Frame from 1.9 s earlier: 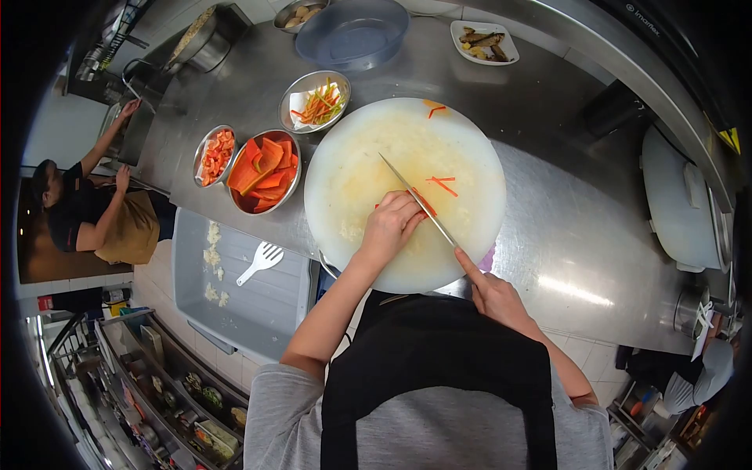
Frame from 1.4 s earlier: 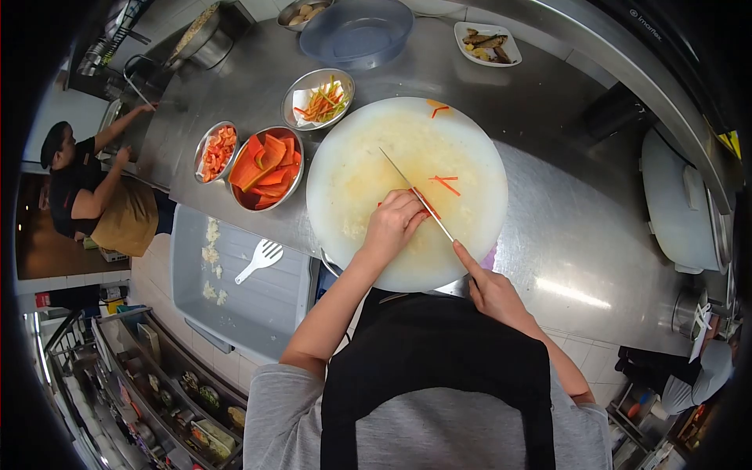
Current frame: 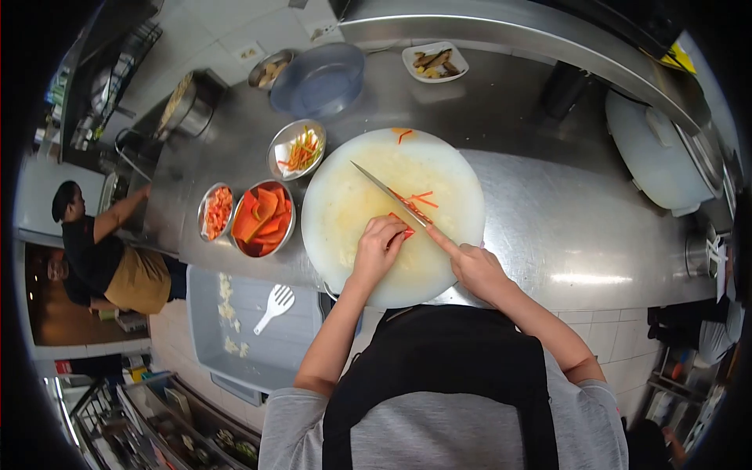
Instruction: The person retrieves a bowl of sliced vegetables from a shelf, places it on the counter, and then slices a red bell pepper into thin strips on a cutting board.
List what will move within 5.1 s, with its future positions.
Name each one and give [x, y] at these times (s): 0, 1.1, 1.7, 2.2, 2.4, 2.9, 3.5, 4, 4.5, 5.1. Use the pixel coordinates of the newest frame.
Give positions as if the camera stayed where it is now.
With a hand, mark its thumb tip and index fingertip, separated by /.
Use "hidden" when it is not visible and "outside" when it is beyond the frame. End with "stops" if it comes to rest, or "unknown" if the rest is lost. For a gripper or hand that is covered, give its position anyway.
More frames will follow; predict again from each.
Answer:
chef's knife with black handle: [407, 207] [443, 228] [480, 225] [477, 217] [475, 212] [473, 208] [476, 210] [477, 208] [476, 206] [477, 200]
bunch of thin red pepper strips: [421, 200] [421, 200] [428, 208] [427, 208] [417, 205] [424, 208] [436, 214] [426, 207] [421, 205] [293, 136]
left hand: [404, 234]/[404, 227] [397, 179]/[399, 163] [420, 193]/[423, 190] [414, 205]/[417, 196] [398, 208]/[403, 194] [412, 207]/[417, 195] [430, 212]/[432, 205] [416, 207]/[422, 201] [409, 204]/[411, 198] [291, 141]/[287, 136]
right hand: [456, 261]/[429, 226] [471, 265]/[463, 231] [478, 256]/[495, 226] [486, 267]/[487, 229] stops

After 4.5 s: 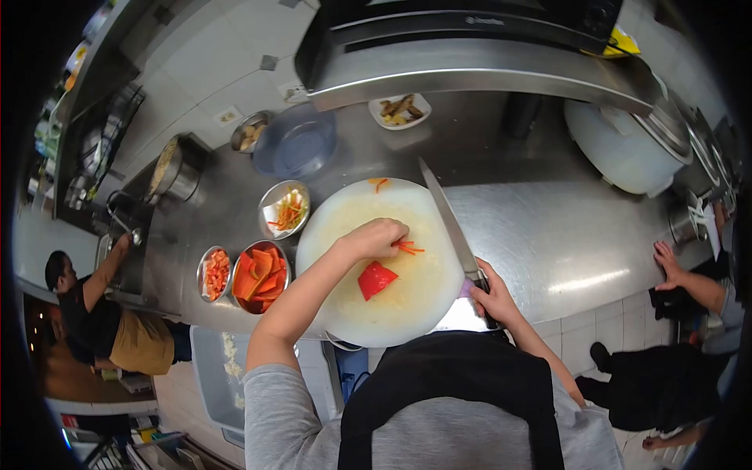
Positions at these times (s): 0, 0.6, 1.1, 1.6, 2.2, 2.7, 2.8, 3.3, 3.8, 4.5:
chef's knife with black handle: [456, 239] [456, 233] [460, 246] [463, 250] [465, 249] [465, 251] [471, 250] [476, 256] [476, 256] [470, 244]
red bell pepper piece: [376, 280] [376, 280] [376, 278] [371, 273] [388, 269] [386, 269] [382, 265] [391, 269] [386, 267] [401, 272]
bunch of thin red pepper strips: [405, 247] [280, 197] [290, 211] stops
left hand: [393, 248]/[394, 242] [279, 202]/[274, 198] [374, 291]/[359, 257] [377, 279]/[367, 253] [387, 278]/[381, 251] [387, 279]/[378, 251] [385, 271]/[375, 244] [401, 278]/[384, 254] [392, 277]/[381, 248] [405, 279]/[396, 258]
right hand: [471, 291]/[470, 258] [471, 291]/[470, 258] [467, 286]/[468, 257] [465, 286]/[466, 257] [465, 285]/[468, 254] [467, 284]/[470, 253] [472, 288]/[476, 256] [479, 297]/[484, 264] [477, 297]/[481, 264] [484, 300]/[482, 269]

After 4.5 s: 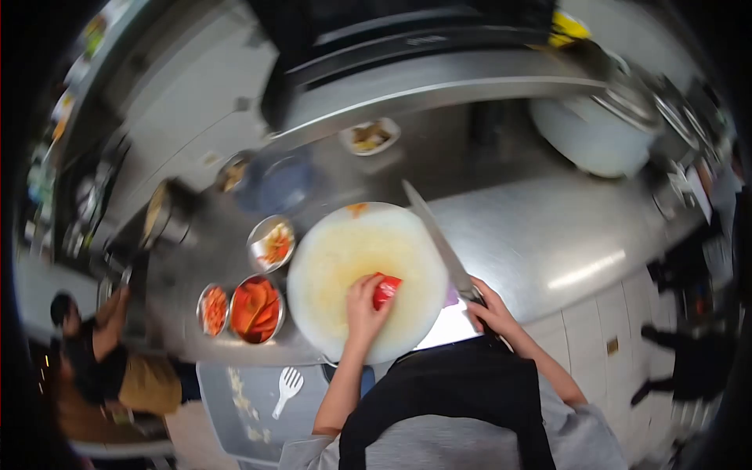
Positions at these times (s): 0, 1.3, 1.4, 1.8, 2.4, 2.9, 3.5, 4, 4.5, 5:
chef's knife with black handle: [448, 255] [427, 273] [422, 276] [411, 296] [407, 292] [407, 293] [392, 289] [384, 287] [382, 288] [377, 286]
left hand: [391, 296]/[379, 278] [391, 307]/[397, 293] [386, 303]/[386, 289] [389, 298]/[387, 289] [390, 296]/[386, 287] [390, 294]/[386, 286] [390, 296]/[387, 287] stops
right hand: [469, 306]/[463, 277] [465, 325]/[457, 286] [467, 330]/[456, 295] [465, 336]/[436, 311] [463, 326]/[435, 305] [467, 326]/[436, 304] [455, 322]/[421, 298] [445, 320]/[413, 296] [443, 322]/[410, 296] [435, 319]/[404, 292]

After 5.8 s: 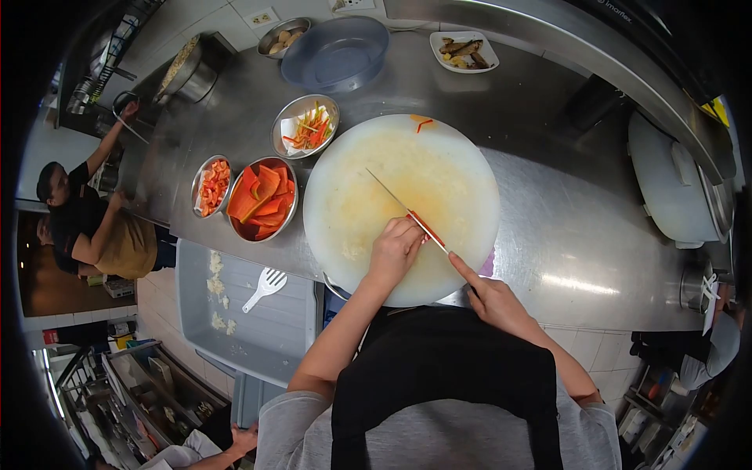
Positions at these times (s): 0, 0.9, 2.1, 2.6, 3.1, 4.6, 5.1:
chef's knife with black handle: [424, 229] [424, 230] [422, 228] [418, 212] [426, 237] [482, 213] [484, 214]
bunch of thin red pepper strips: [428, 228] [428, 228] [428, 228] [428, 228] [428, 228] [435, 194] [441, 197]
left hand: [421, 237]/[423, 230] [419, 237]/[421, 233] [420, 238]/[419, 233] [417, 237]/[419, 233] [414, 211]/[421, 201] [410, 200]/[413, 190] [429, 201]/[430, 190]
right hand: [473, 294]/[455, 252] [468, 299]/[451, 255] [465, 296]/[450, 252] [461, 274]/[446, 231] [468, 288]/[460, 251] [495, 280]/[502, 239] [495, 283]/[501, 245]

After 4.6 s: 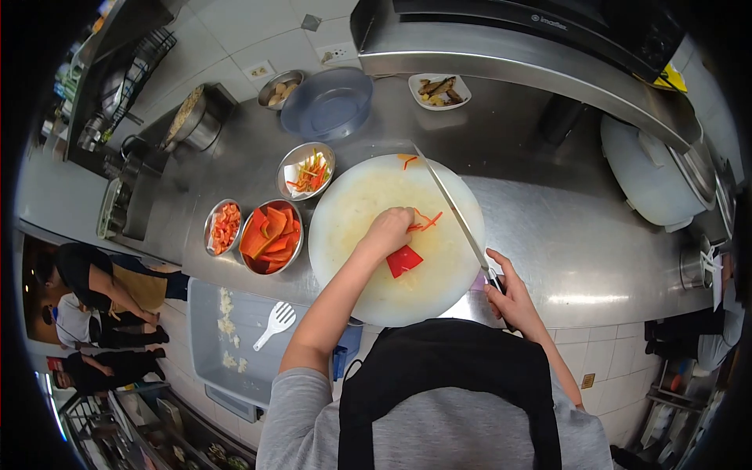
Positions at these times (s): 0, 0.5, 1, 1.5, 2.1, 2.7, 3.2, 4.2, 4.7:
chef's knife with black handle: [465, 230] [468, 231] [454, 229] [435, 245] [426, 245] [421, 255] [420, 254] [408, 247] [406, 245]
bunch of thin red pepper strips: [424, 221] [430, 224] [312, 152] [310, 174] stops
left hand: [403, 229]/[405, 220] [421, 228]/[420, 219] [310, 158]/[309, 147] [395, 267]/[398, 252] [380, 248]/[383, 237] [403, 257]/[408, 247] stops
right hand: [485, 289]/[487, 251] [486, 292]/[487, 257] [478, 290]/[479, 256] [469, 304]/[464, 271] [466, 308]/[456, 267] [469, 312]/[446, 277] [471, 312]/[447, 277] [459, 297]/[435, 263] [456, 295]/[433, 260]

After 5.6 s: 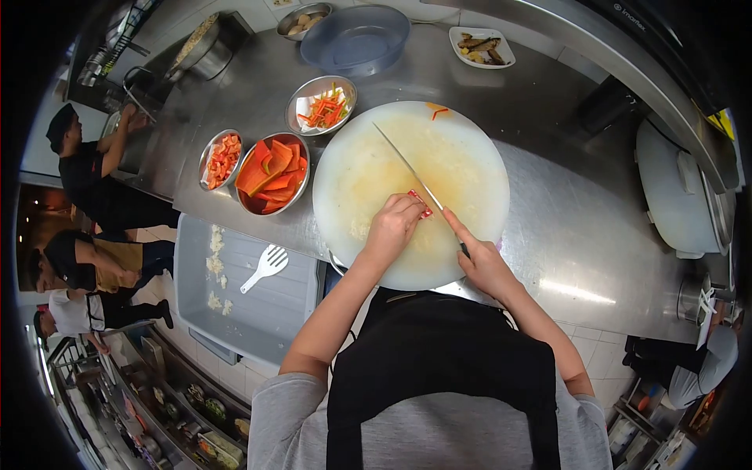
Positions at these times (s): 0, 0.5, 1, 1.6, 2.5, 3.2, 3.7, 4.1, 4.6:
chef's knife with black handle: [424, 188] [422, 188] [417, 191] [416, 188] [412, 205] [406, 200] [403, 201] [406, 207] [419, 200]
red bell pepper piece: [417, 207] [416, 207] [415, 208] [414, 209] [408, 209] [405, 210] [403, 209] [402, 212] [404, 218]
left hand: [419, 214]/[423, 207] [419, 215]/[421, 209] [417, 217]/[420, 210] [416, 216]/[418, 210] [413, 218]/[416, 212] [412, 219]/[414, 213] [410, 220]/[411, 216] [408, 220]/[410, 216] [404, 216]/[409, 207]
right hand: [460, 249]/[448, 206] [459, 250]/[446, 206] [456, 248]/[440, 204] [456, 250]/[438, 206] [457, 271]/[438, 227] [455, 260]/[431, 217] [453, 265]/[430, 221] [454, 275]/[432, 231] [467, 259]/[448, 215]

